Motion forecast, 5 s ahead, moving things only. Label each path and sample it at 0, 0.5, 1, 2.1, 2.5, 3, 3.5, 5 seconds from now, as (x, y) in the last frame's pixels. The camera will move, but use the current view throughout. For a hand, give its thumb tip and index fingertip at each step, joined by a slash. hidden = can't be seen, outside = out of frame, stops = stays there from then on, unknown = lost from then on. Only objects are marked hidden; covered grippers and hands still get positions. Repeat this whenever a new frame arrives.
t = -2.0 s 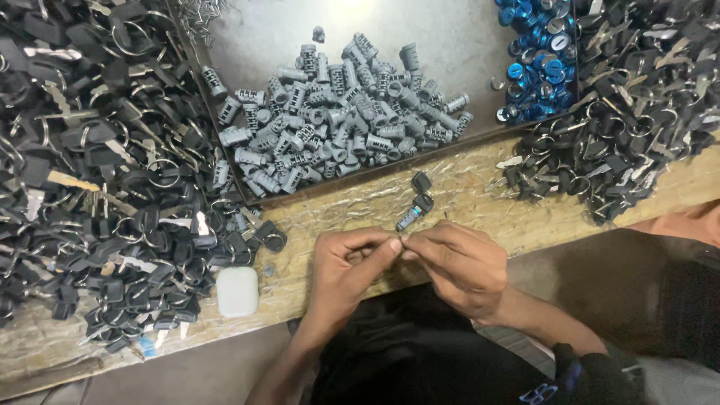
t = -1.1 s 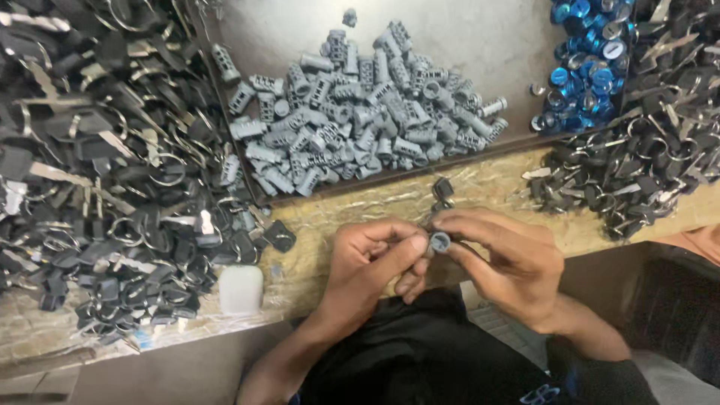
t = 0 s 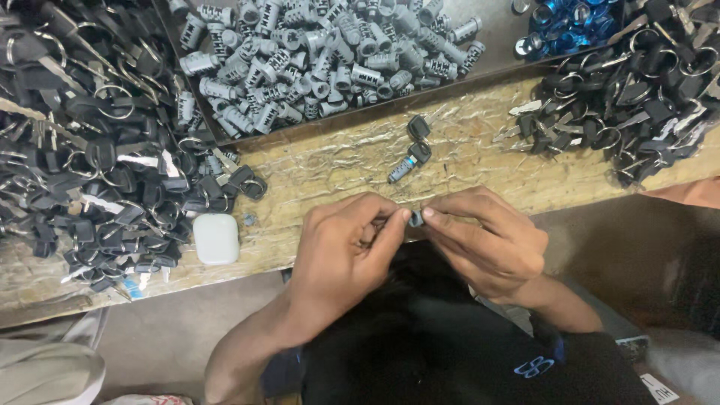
grey slotted lock cylinder: (415, 218) (401, 212) (384, 222) (369, 196) (398, 209) (398, 237) (352, 207) hidden
blue metal lock cap: hidden hidden hidden outside (404, 201) (403, 234) (355, 201) hidden
left hand: (403, 218)/(396, 220) (391, 208)/(383, 213) (386, 224)/(375, 211) (366, 197)/(366, 188) (389, 210)/(387, 208) (409, 243)/(416, 233) (354, 203)/(356, 195) (387, 188)/(386, 186)
right hand: (423, 227)/(428, 205) (418, 219)/(415, 204) (387, 230)/(397, 220) (536, 6)/outside (424, 203)/(426, 191) (403, 242)/(413, 232) (407, 149)/(427, 113) outside

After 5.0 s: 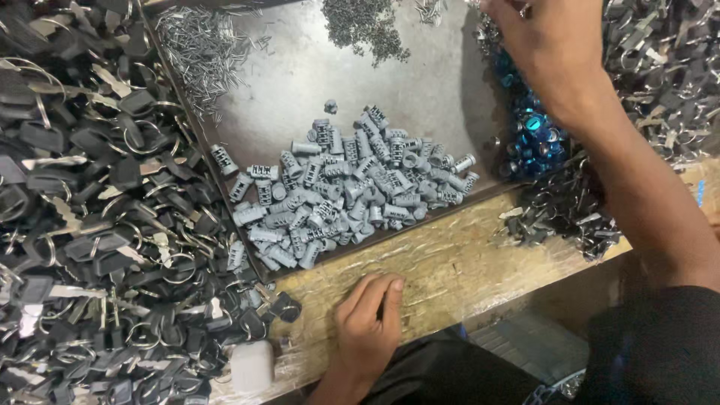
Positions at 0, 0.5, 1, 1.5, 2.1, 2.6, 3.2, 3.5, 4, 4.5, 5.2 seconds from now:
tiny metal lock shutter: hidden hidden hidden hidden hidden hidden hidden (432, 297) (432, 292) (429, 283) hidden
left hand: (397, 281)/(396, 278) (391, 270)/(391, 267) (408, 269)/(408, 260) (382, 269)/(384, 262) (390, 263)/(393, 266) (389, 265)/(393, 265) (398, 272)/(404, 272) (418, 300)/(422, 297) (425, 299)/(427, 294) (423, 291)/(422, 287) (385, 283)/(388, 284)
right hand: (490, 4)/(499, 5) (462, 81)/(468, 71) (453, 191)/(450, 192) (426, 86)/(419, 72) (418, 88)/(417, 75) (436, 65)/(435, 68) (465, 193)/(460, 197) (450, 295)/(438, 297) (447, 280)/(430, 287) (444, 268)/(426, 274) (345, 97)/(348, 92)

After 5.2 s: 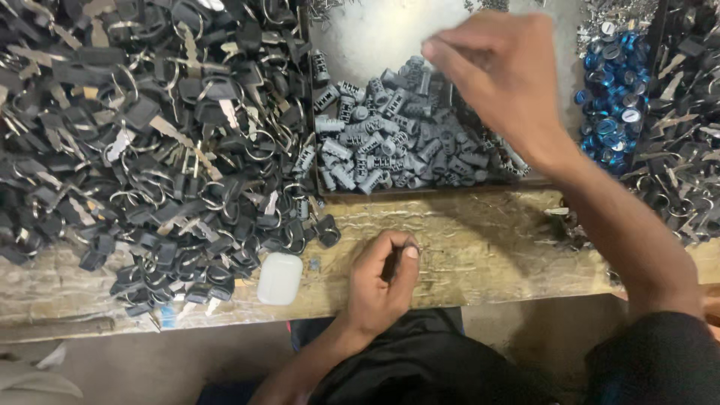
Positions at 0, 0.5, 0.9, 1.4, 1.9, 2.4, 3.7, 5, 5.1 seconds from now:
grey slotted lock cylinder: (530, 146) (530, 146) (530, 146) (530, 146) (530, 146) (534, 147) (447, 271) (429, 280) (424, 311)
blue metal lock cap: hidden hidden hidden hidden hidden hidden hidden (443, 274) (418, 300)
tiny metal lock shutter: hidden hidden (429, 256) (433, 277) hidden hidden hidden hidden hidden
left hand: (414, 249)/(415, 251) (416, 252)/(414, 256) (414, 257)/(424, 257) (417, 276)/(425, 275) (424, 270)/(428, 271) (426, 249)/(431, 257) (435, 269)/(430, 263) (414, 279)/(413, 271) (406, 300)/(402, 289)
right hand: (437, 52)/(438, 51) (391, 14)/(397, 8) (431, 259)/(444, 258) (443, 279)/(457, 283) (504, 226)/(482, 225) (532, 170)/(529, 148) (440, 289)/(459, 272) (449, 283)/(461, 266) (438, 310)/(443, 295)

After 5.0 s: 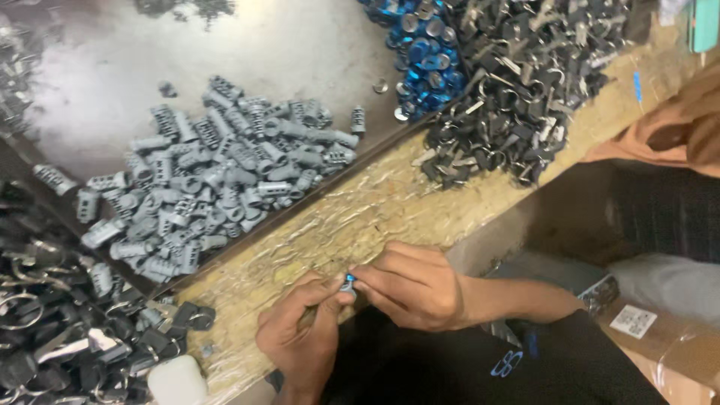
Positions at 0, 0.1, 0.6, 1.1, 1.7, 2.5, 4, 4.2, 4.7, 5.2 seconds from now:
grey slotted lock cylinder: (347, 286) (352, 323) (347, 299) (328, 278) (329, 294) (346, 246) (325, 256) stops
blue metal lock cap: (350, 278) (352, 309) (353, 293) (333, 270) (333, 291) (354, 243) (334, 252) stops
pair of black-headed keys on a ring: hidden hidden hidden (447, 169) (362, 267) (365, 228) (347, 246) (350, 237) stops
left hand: (340, 287)/(334, 282) (345, 309)/(335, 302) (347, 282)/(354, 273) (329, 273)/(324, 263) (341, 287)/(345, 274) (361, 270)/(375, 238) (315, 252)/(322, 245) (321, 256)/(318, 253) (325, 265)/(331, 264) (346, 273)/(350, 271)
right hand: (365, 280)/(359, 263) (365, 312)/(356, 301) (370, 305)/(358, 284) (458, 172)/(462, 156) (379, 267)/(382, 253) (386, 28)/(379, 17) (355, 213)/(345, 210) (324, 43)/(311, 28) (345, 199)/(344, 198) (374, 264)/(368, 264)

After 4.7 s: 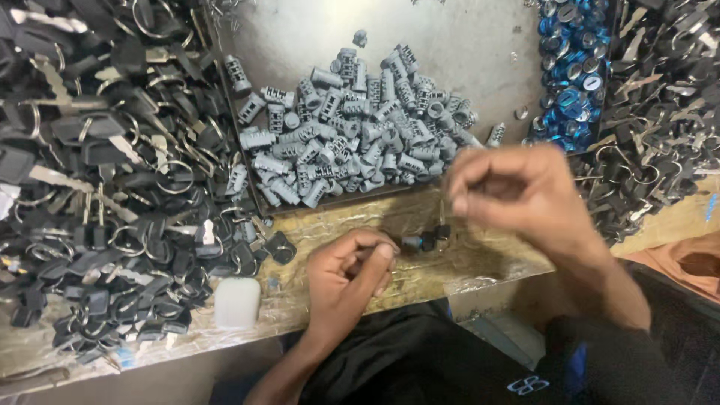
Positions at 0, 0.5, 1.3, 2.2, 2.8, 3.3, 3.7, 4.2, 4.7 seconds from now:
grey slotted lock cylinder: (496, 135) (496, 135) (496, 135) (496, 135) (496, 135) (496, 135) (504, 117) (443, 263) (434, 282)
tiny metal lock shutter: hidden (421, 264) hidden (409, 251) (416, 270) (396, 253) hidden hidden hidden
left hand: (386, 250)/(391, 252) (411, 265)/(413, 265) (397, 246)/(394, 250) (398, 247)/(408, 244) (404, 268)/(411, 263) (390, 264)/(395, 258) (380, 252)/(384, 250) (415, 266)/(424, 277) (413, 275)/(410, 280)
right hand: (453, 199)/(451, 198) (437, 267)/(429, 265) outside (415, 252)/(426, 250) (422, 278)/(435, 278) (420, 273)/(415, 255) (497, 117)/(507, 103) (449, 269)/(456, 252) (435, 282)/(446, 264)

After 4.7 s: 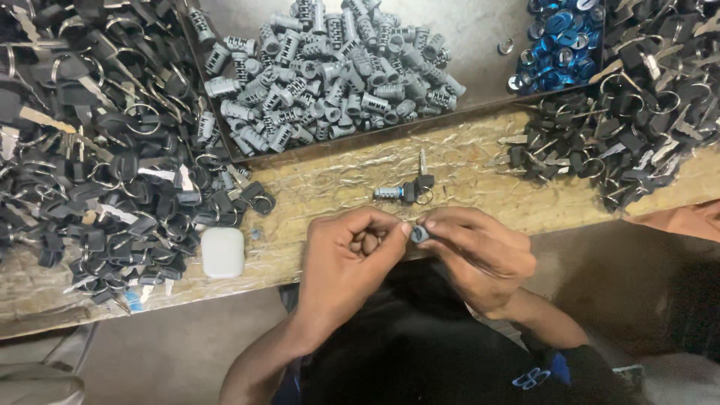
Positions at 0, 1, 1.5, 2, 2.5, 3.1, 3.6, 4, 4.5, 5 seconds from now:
grey slotted lock cylinder: (387, 194) (387, 194) (387, 194) (387, 194) (387, 194) (387, 194) (399, 241) (402, 235) (405, 228) (408, 221)
pair of black-headed keys on a ring: (420, 186) (420, 186) (420, 186) (420, 186) (420, 186) (419, 182) (395, 225) (396, 244) (409, 230) (419, 219)
grey slotted lock cylinder: (419, 234) (365, 214) (371, 220) (378, 235) (420, 308) (333, 239) (354, 232) (360, 238) hidden hidden
blue metal lock cap: hidden hidden (470, 51) (416, 190) (419, 291) (335, 232) (358, 227) (364, 233) hidden hidden
left hand: (403, 231)/(401, 238) (361, 217)/(358, 213) (370, 225)/(364, 220) (368, 233)/(373, 229) (416, 287)/(406, 283) (340, 234)/(345, 229) (363, 231)/(364, 220) (364, 235)/(365, 223) (358, 238)/(369, 227) (392, 223)/(387, 201)
right hand: (427, 238)/(434, 218) (531, 13)/(535, 9) (502, 56)/(494, 32) (433, 207)/(430, 188) (429, 294)/(431, 276) (410, 195)/(423, 164) (405, 217)/(401, 213) (396, 228)/(399, 219) (384, 236)/(383, 214) (405, 200)/(416, 199)

